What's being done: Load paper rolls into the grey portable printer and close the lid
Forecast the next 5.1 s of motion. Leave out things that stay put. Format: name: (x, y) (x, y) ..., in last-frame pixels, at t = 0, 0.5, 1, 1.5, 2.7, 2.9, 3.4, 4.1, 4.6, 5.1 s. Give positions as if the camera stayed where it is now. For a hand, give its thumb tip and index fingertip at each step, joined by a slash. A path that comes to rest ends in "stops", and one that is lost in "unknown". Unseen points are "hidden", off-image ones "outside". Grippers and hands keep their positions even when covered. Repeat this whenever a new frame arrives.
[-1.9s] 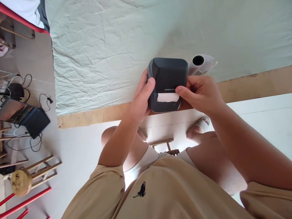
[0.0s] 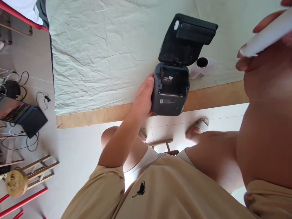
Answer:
thick paper roll with narrow core: (268, 35) (232, 53) (237, 54) stops
thin paper roll with wide black core: (199, 67) (199, 67) (200, 65) (228, 51) (171, 87) hidden hidden hidden (174, 83) (178, 81)
left hand: (149, 68)/(164, 75) (150, 68)/(162, 78) (150, 72)/(162, 78) (149, 70)/(162, 79) (170, 101)/(155, 63) (167, 104)/(153, 64) (167, 73)/(169, 74) (143, 66)/(157, 78) (144, 66)/(165, 79) (151, 69)/(167, 79)
right hand: (250, 27)/(264, 18) (218, 70)/(232, 42) (191, 76)/(194, 58) (209, 69)/(220, 45) (189, 82)/(211, 26) (193, 86)/(195, 47) (174, 88)/(177, 60) (177, 94)/(181, 65) (188, 73)/(187, 75) (181, 86)/(178, 64)

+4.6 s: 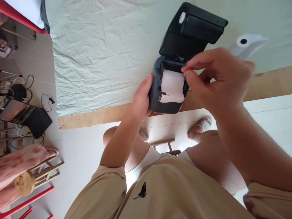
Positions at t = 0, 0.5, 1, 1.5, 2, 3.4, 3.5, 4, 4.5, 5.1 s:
thick paper roll with narrow core: (242, 46) (242, 46) (242, 46) (242, 46) (226, 54) hidden (190, 70) (166, 83) hidden hidden
thin paper roll with wide black core: (172, 82) (175, 80) (209, 61) (197, 66) stops
left hand: (142, 65)/(164, 78) (149, 68)/(166, 78) (152, 68)/(163, 77) (148, 68)/(163, 77) (146, 72)/(162, 77) (159, 72)/(162, 76) (163, 74)/(162, 75) (168, 86)/(161, 69) (172, 92)/(159, 68) (166, 79)/(162, 76)
right hand: (187, 71)/(185, 73) (180, 85)/(177, 62) (188, 73)/(197, 63) (233, 59)/(251, 24) (212, 70)/(219, 44) (198, 76)/(227, 32) (185, 76)/(188, 63) (173, 89)/(174, 95) (199, 75)/(204, 73) (170, 88)/(194, 95)

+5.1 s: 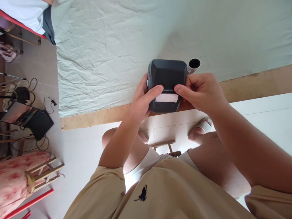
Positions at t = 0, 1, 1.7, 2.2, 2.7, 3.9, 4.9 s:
thick paper roll with narrow core: hidden (167, 95) (173, 89) (228, 51) (222, 51) stops
thin paper roll with wide black core: (193, 66) (193, 66) (193, 66) (193, 66) (193, 66) (178, 72) (167, 86)
left hand: (163, 79)/(161, 77) (143, 71)/(156, 77) (141, 66)/(161, 79) (146, 66)/(161, 78) (159, 73)/(161, 79) (160, 74)/(162, 77) (168, 91)/(159, 70)
right hand: (168, 89)/(191, 95) (171, 88)/(195, 87) (175, 88)/(174, 74) (206, 63)/(217, 55) (193, 75)/(193, 57) (177, 76)/(176, 70) (186, 76)/(192, 57)

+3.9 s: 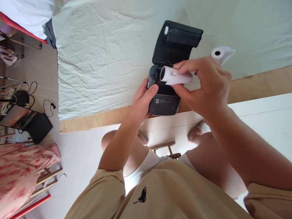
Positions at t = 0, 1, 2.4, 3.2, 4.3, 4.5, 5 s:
thick paper roll with narrow core: (219, 55) (219, 55) (219, 55) (219, 55) (219, 55) (219, 55) (212, 59)
thin paper roll with wide black core: (176, 75) (165, 88) hidden (166, 85) (196, 68) (189, 72) (189, 70)
left hand: (158, 78)/(160, 80) (166, 94)/(157, 74) (144, 74)/(154, 80) (146, 73)/(156, 81) (144, 76)/(154, 80) stops
right hand: (175, 79)/(174, 74) (183, 80)/(188, 62) (168, 90)/(167, 67) (183, 66)/(178, 70) (179, 78)/(188, 65) (179, 81)/(186, 63) (201, 71)/(209, 48)

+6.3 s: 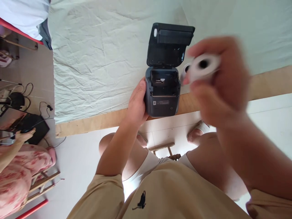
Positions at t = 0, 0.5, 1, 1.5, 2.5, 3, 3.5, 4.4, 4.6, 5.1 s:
thick paper roll with narrow core: (186, 71) (162, 80) (159, 88) (165, 90) hidden hidden hidden hidden hidden hidden
left hand: (142, 74)/(155, 81) (154, 76)/(159, 77) (154, 77)/(157, 78) (169, 97)/(148, 66) (162, 85)/(158, 76) (155, 104)/(152, 80) (154, 83)/(152, 83) (162, 82)/(162, 81) (163, 82)/(161, 78) (146, 76)/(157, 82)

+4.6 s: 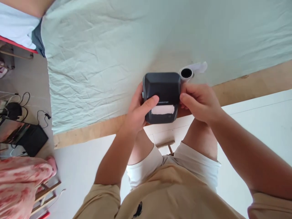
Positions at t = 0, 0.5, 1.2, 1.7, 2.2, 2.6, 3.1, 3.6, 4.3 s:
thick paper roll with narrow core: hidden hidden (164, 90) (162, 93) (245, 39) (225, 48) (225, 46) (225, 46) hidden
thin paper roll with wide black core: (186, 75) (186, 75) (186, 75) (186, 75) (186, 75) (186, 75) (196, 67) (168, 82) (163, 97)
left hand: (160, 88)/(157, 82) (143, 82)/(154, 87) (145, 81)/(153, 84) (145, 81)/(155, 87) (147, 83)/(154, 85) (147, 82)/(153, 88) (141, 83)/(153, 85) (144, 84)/(158, 85) (172, 102)/(152, 76)
right hand: (171, 95)/(185, 104) (169, 102)/(193, 104) (170, 80)/(198, 77) (168, 91)/(167, 94) (228, 50)/(224, 32) (223, 57)/(230, 31) (187, 74)/(191, 49) (174, 81)/(166, 89) (183, 88)/(186, 49)

